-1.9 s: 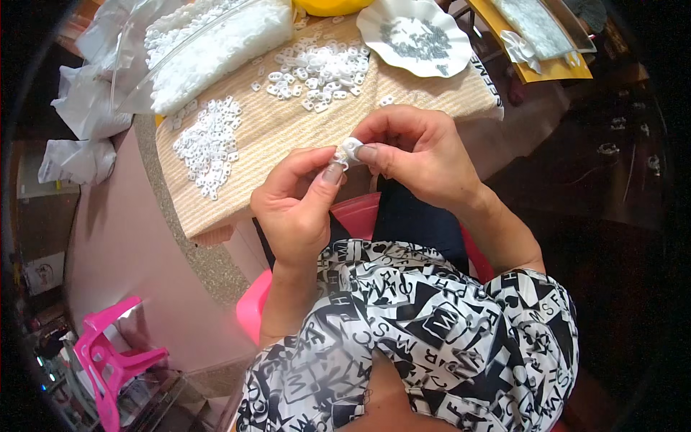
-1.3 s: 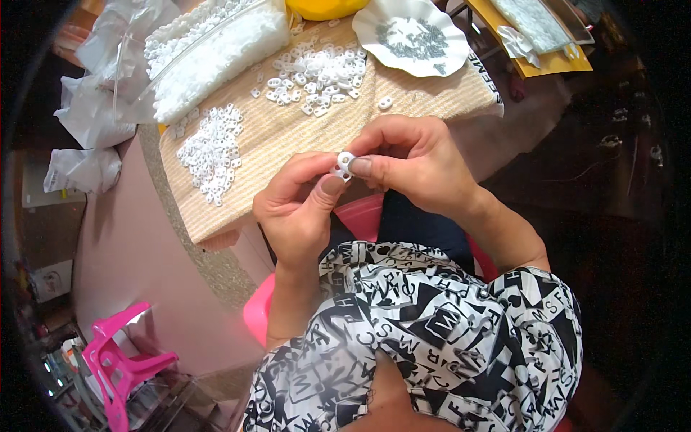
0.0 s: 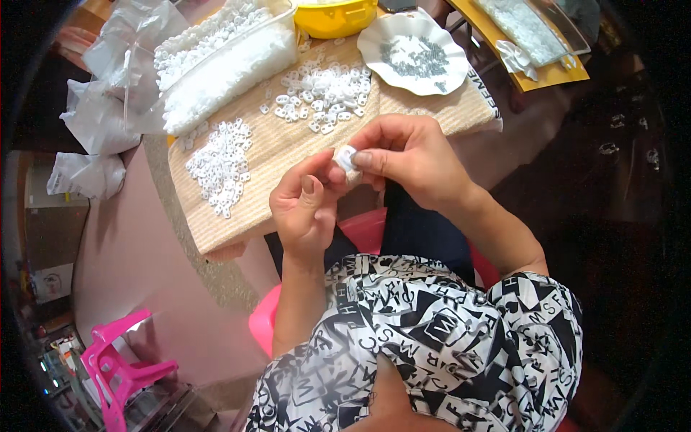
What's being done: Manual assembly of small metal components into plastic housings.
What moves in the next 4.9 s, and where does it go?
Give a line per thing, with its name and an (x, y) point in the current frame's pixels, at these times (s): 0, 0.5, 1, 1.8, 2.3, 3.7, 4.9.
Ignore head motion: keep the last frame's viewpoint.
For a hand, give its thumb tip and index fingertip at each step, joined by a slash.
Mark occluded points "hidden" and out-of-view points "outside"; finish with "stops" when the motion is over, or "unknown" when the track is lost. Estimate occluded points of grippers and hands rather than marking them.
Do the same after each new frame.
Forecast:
small white plastic insert: hidden hidden hidden hidden (327, 162) (346, 174) (341, 174)
left hand: (311, 182)/(327, 153) (305, 157)/(297, 149) (301, 117)/(302, 112) (306, 150)/(300, 151) (321, 160)/(321, 153) (340, 179)/(338, 165) (337, 175)/(334, 167)
right hand: (357, 150)/(351, 145) outside (427, 58)/(416, 51) (405, 54)/(402, 52) (413, 58)/(411, 56) (361, 167)/(356, 148) (358, 162)/(349, 149)

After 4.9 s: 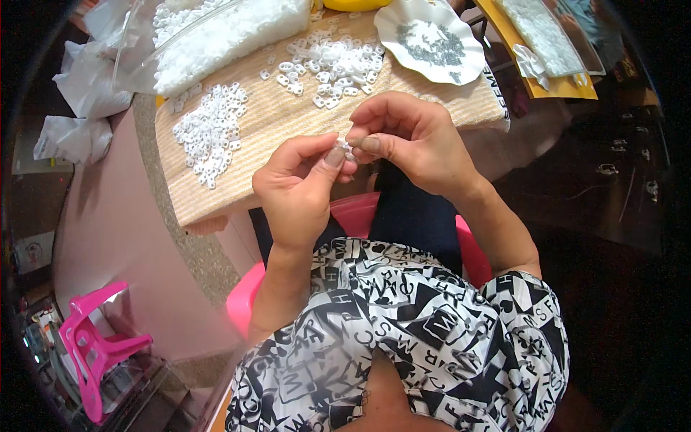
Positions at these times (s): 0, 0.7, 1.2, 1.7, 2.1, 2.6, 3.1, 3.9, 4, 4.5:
small white plastic insert: hidden hidden hidden hidden hidden (360, 134) (364, 135) (325, 130) (299, 128) (280, 128)
left hand: (340, 150)/(337, 140) (335, 146)/(333, 135) (213, 130)/(210, 118) (287, 90)/(294, 79) (309, 96)/(305, 92) (354, 136)/(351, 122) (362, 137)/(358, 127) (320, 133)/(318, 124) (297, 133)/(294, 124) (276, 135)/(273, 125)
right hand: (366, 138)/(357, 122) (374, 133)/(365, 121) (397, 94)/(390, 88) (395, 100)/(386, 97) (385, 104)/(380, 104) (378, 120)/(368, 124) (375, 127)/(370, 127) (373, 109)/(363, 94) (384, 90)/(378, 77) (340, 51)/(336, 45)

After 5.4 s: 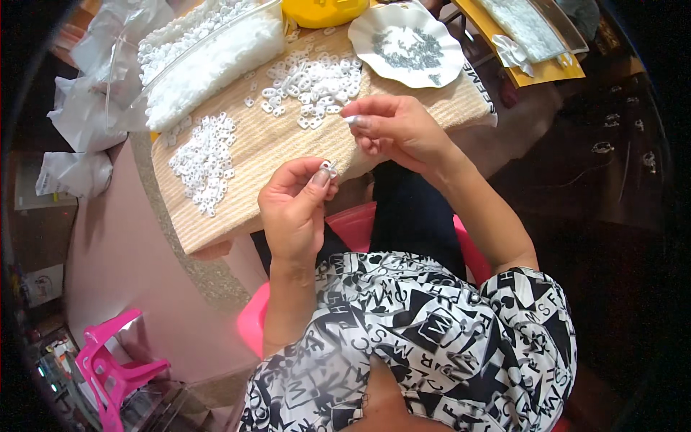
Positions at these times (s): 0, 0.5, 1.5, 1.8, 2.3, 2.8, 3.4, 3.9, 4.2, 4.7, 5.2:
small white plastic insert: (328, 168) (293, 122) (294, 116) (315, 152) (325, 170) (325, 172) (325, 171) (329, 171) (331, 170) (328, 171) (342, 162)
white oval plastic housing: (352, 120) (307, 111) (324, 92) (339, 125) (343, 152) (343, 155) (342, 155) (339, 160) (338, 160) (347, 146) (343, 152)
left hand: (323, 174)/(321, 161) (289, 129)/(287, 120) (287, 121)/(287, 113) (305, 154)/(306, 144) (319, 173)/(321, 161) (320, 175)/(321, 162) (320, 174)/(319, 161) (323, 173)/(322, 162) (324, 173)/(324, 162) (322, 171)/(322, 154) (339, 166)/(340, 157)
right hand: (360, 118)/(344, 116) (322, 109)/(316, 101) (330, 99)/(319, 92) (346, 116)/(332, 120) (353, 155)/(336, 143) (353, 158)/(336, 143) (353, 160)/(339, 145) (350, 164)/(336, 147) (349, 169)/(337, 154) (356, 153)/(342, 136) (353, 159)/(344, 145)

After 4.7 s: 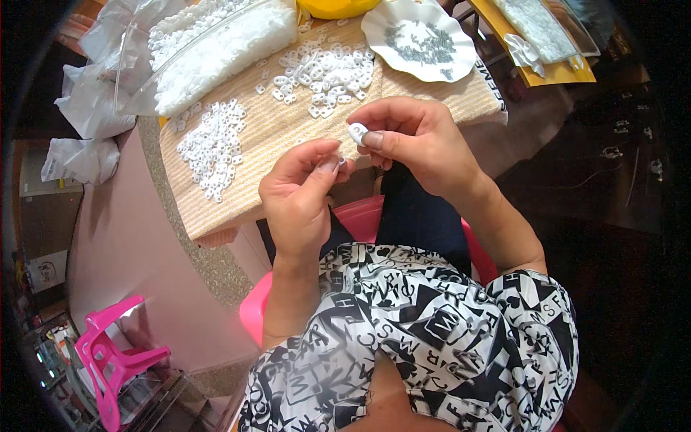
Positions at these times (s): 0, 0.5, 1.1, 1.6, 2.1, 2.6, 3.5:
small white plastic insert: (338, 159) (352, 150) hidden hidden (341, 136) stops
white oval plastic housing: (358, 134) (354, 141) (356, 128) (357, 119) (348, 127) (347, 132) (343, 129)
left hand: (332, 158)/(333, 142) (350, 154)/(351, 146) (341, 145)/(344, 138) (344, 141)/(339, 130) (340, 139)/(339, 132) (336, 143)/(335, 141) (337, 141)/(334, 134)
right hand: (367, 142)/(354, 124) (364, 148)/(355, 133) (375, 122)/(357, 106) (361, 125)/(353, 111) (354, 132)/(345, 117) (352, 137)/(343, 121) (352, 134)/(339, 118)

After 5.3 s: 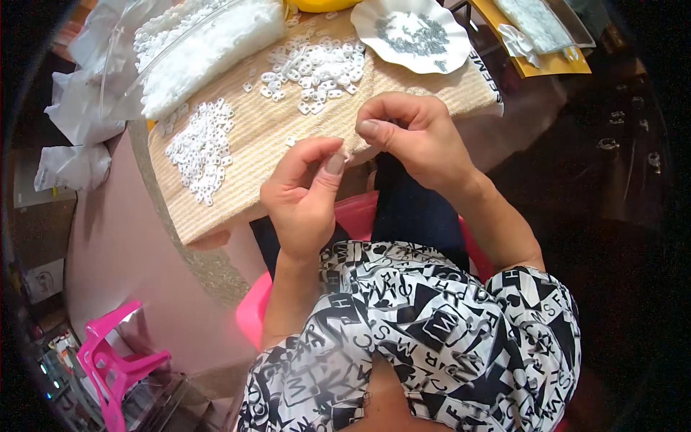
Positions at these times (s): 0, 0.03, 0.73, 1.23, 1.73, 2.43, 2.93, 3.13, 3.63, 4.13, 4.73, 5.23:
small white plastic insert: (344, 157) (344, 156) (345, 155) (346, 160) (339, 155) (329, 149) (338, 152) (335, 152) (338, 153) (339, 154) (340, 161) (340, 182)
white oval plastic housing: hidden hidden hidden hidden hidden (364, 127) (357, 121) (352, 130) (350, 136) (348, 142) (347, 149) (344, 176)
left hand: (343, 157)/(339, 150) (341, 156)/(336, 148) (339, 161)/(334, 147) (340, 165)/(338, 149) (343, 163)/(338, 153) (327, 153)/(319, 137) (337, 157)/(330, 144) (332, 157)/(328, 145) (335, 158)/(331, 143) (335, 162)/(329, 147) (339, 163)/(333, 145) (342, 195)/(338, 166)
right hand: (363, 133)/(360, 133) (364, 133)/(361, 133) (360, 145)/(357, 146) (361, 152)/(357, 150) (353, 155)/(352, 155) (368, 120)/(351, 120) (367, 120)/(352, 115) (363, 132)/(349, 122) (362, 138)/(349, 127) (359, 143)/(346, 131) (354, 150)/(346, 141) (356, 183)/(357, 174)

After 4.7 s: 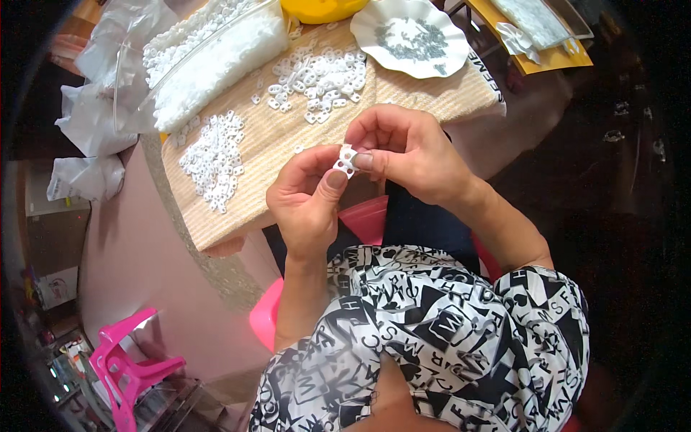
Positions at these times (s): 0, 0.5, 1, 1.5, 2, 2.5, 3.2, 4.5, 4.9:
small white plastic insert: (343, 167) (342, 187) (337, 177) (341, 131) (319, 162) hidden hidden hidden hidden
white oval plastic housing: (349, 156) (346, 181) (340, 172) (344, 126) (322, 157) hidden hidden hidden hidden
small white plastic insert: (299, 149) (299, 149) (299, 149) (299, 149) (299, 149) (299, 149) hidden (323, 157) (314, 159)
left hand: (342, 169)/(336, 153) (344, 199)/(340, 172) (341, 188)/(337, 165) (301, 161)/(303, 141) (306, 161)/(304, 143) (293, 171)/(290, 162) (303, 138)/(305, 126) (325, 157)/(322, 147) (312, 159)/(305, 152)
right hand: (355, 156)/(348, 148) (358, 187)/(357, 178) (353, 179)/(353, 171) (352, 128)/(343, 118) (325, 154)/(318, 149) outside (429, 46)/(424, 42) (431, 54)/(422, 49) (402, 31)/(405, 28)

